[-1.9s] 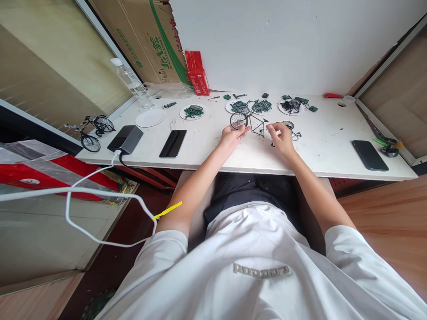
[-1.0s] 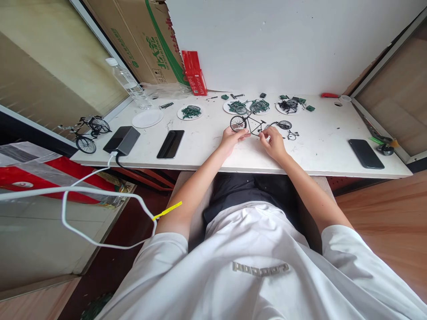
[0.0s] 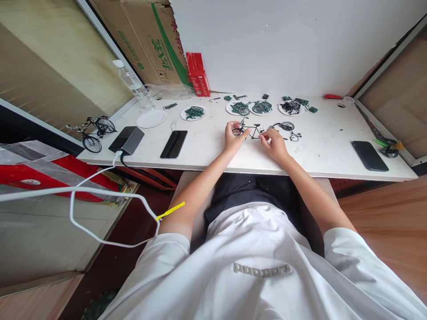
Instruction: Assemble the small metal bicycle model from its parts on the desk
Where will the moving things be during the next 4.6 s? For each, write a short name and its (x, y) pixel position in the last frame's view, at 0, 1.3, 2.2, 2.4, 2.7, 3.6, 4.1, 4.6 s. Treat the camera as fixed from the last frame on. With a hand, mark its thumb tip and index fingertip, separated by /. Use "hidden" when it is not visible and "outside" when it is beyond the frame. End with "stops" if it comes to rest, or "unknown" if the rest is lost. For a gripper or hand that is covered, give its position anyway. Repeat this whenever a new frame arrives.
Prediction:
right hand: (260, 136)/(261, 140) (260, 136)/(261, 141) (262, 134)/(262, 137) (265, 132)/(265, 136) (260, 135)/(260, 137) (265, 133)/(263, 132) (288, 128)/(285, 126) (287, 131)/(283, 130)

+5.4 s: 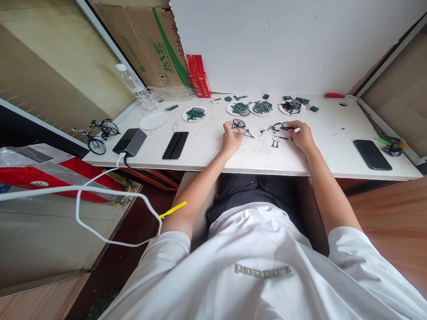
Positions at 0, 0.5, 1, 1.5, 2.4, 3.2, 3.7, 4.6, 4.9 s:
left hand: (242, 134)/(234, 123) (242, 135)/(235, 123) (241, 135)/(235, 123) (237, 134)/(230, 123) (238, 135)/(233, 124) (238, 135)/(233, 124) (238, 135)/(233, 124) (240, 132)/(237, 124) (250, 130)/(252, 132)
right hand: (289, 130)/(286, 126) (284, 132)/(284, 132) (283, 132)/(285, 131) (287, 130)/(285, 130) (300, 129)/(299, 130) (298, 135)/(300, 136) (292, 130)/(292, 130) (271, 131)/(273, 127) (264, 135)/(265, 132)

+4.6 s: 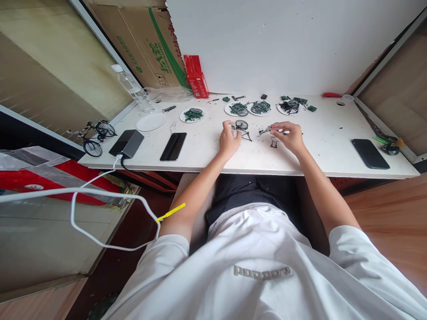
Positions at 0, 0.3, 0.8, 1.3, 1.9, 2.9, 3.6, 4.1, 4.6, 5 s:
left hand: (238, 132)/(235, 125) (248, 130)/(250, 132) (254, 133)/(253, 137) (255, 134)/(254, 138) (262, 139)/(261, 143) (263, 141)/(262, 144) (264, 141)/(262, 143) (263, 137)/(259, 138) (262, 138)/(259, 139) (259, 136)/(257, 136)
right hand: (269, 131)/(271, 127) (262, 135)/(263, 132) (263, 138)/(263, 138) (263, 141)/(262, 141) (262, 135)/(261, 136) (261, 135)/(259, 138) (261, 135)/(258, 139) (282, 130)/(278, 132) (282, 133)/(281, 135) (278, 127)/(272, 127)

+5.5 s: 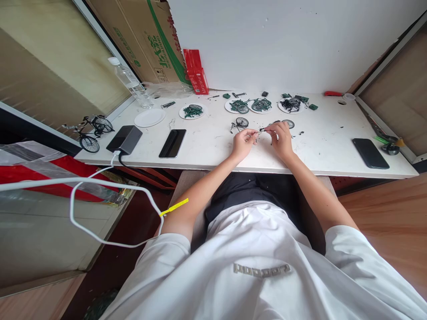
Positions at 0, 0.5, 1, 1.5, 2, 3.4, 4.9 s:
right hand: (271, 129)/(264, 130) (271, 128)/(264, 131) (267, 130)/(264, 132) (266, 133)/(269, 139) (264, 133)/(269, 139) (262, 139)/(260, 134) (263, 139)/(263, 140)

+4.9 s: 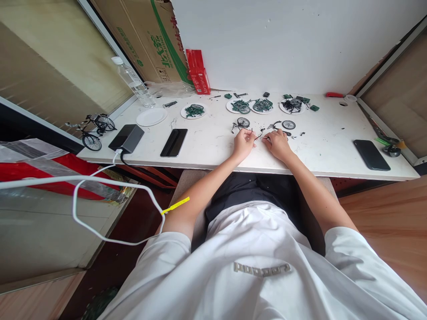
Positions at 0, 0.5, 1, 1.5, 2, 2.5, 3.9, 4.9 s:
left hand: (255, 132)/(252, 135) (257, 132)/(252, 135) (260, 132)/(255, 135) (262, 133)/(256, 135) (264, 134)/(258, 135) (268, 139)/(263, 136) (263, 133)/(259, 134) (263, 134)/(259, 135)

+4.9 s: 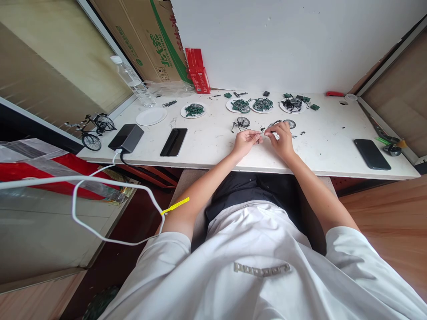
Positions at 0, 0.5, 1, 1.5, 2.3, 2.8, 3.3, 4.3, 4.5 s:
model bicycle frame with front wheel: (242, 125) (242, 125) (242, 125) (242, 125) (242, 125) (243, 126) (243, 127) (250, 121) (254, 118)
left hand: (263, 134)/(260, 134) (264, 135)/(260, 135) (265, 137)/(261, 137) (263, 135)/(260, 135) (257, 132)/(254, 126) (248, 131)/(243, 133) (248, 134)/(242, 136) (257, 131)/(253, 128) (259, 133)/(255, 130)
right hand: (266, 133)/(265, 134) (266, 134)/(267, 136) (267, 133)/(269, 142) (267, 133)/(265, 142) (256, 141)/(255, 140) (260, 138)/(261, 137) stops

